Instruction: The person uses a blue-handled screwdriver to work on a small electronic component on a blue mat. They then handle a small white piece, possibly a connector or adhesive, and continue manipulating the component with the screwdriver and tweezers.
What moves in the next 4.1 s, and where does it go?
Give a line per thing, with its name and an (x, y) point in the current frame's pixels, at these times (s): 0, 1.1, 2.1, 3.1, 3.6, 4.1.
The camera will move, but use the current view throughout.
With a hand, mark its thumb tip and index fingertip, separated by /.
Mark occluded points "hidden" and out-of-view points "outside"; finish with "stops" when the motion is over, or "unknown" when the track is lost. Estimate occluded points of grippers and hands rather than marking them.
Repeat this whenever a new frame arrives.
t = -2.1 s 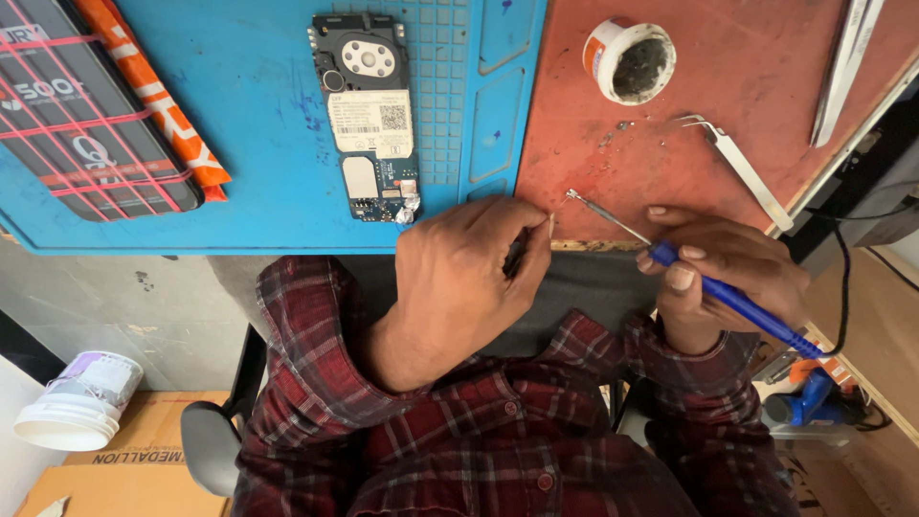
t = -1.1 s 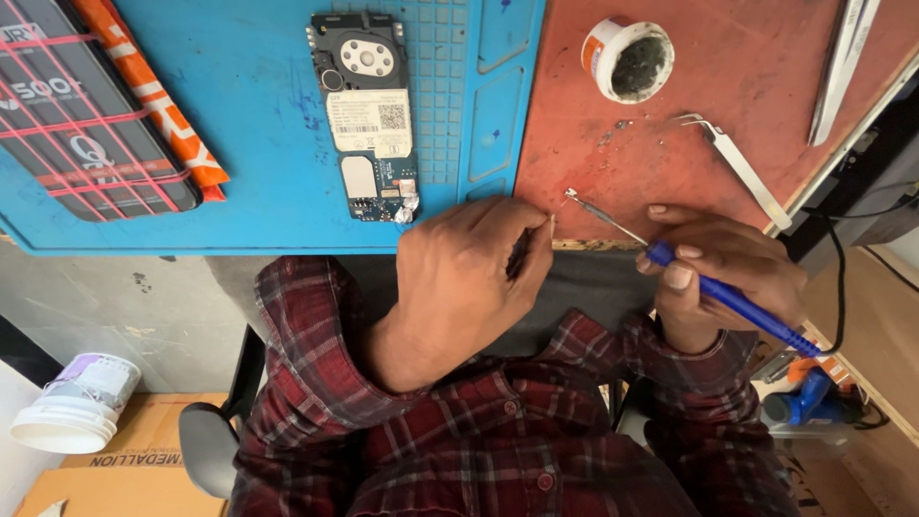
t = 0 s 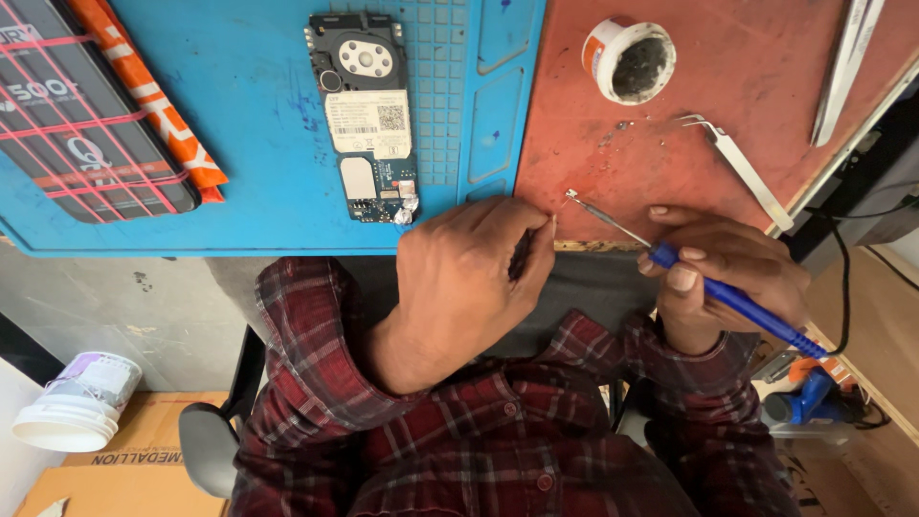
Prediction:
blue-handled soldering iron: (701, 280) (726, 262) (708, 281) (700, 281) stops
right hand: (690, 265)/(700, 245) (719, 243)/(740, 231) (697, 266)/(706, 247) (682, 273)/(703, 252) stops

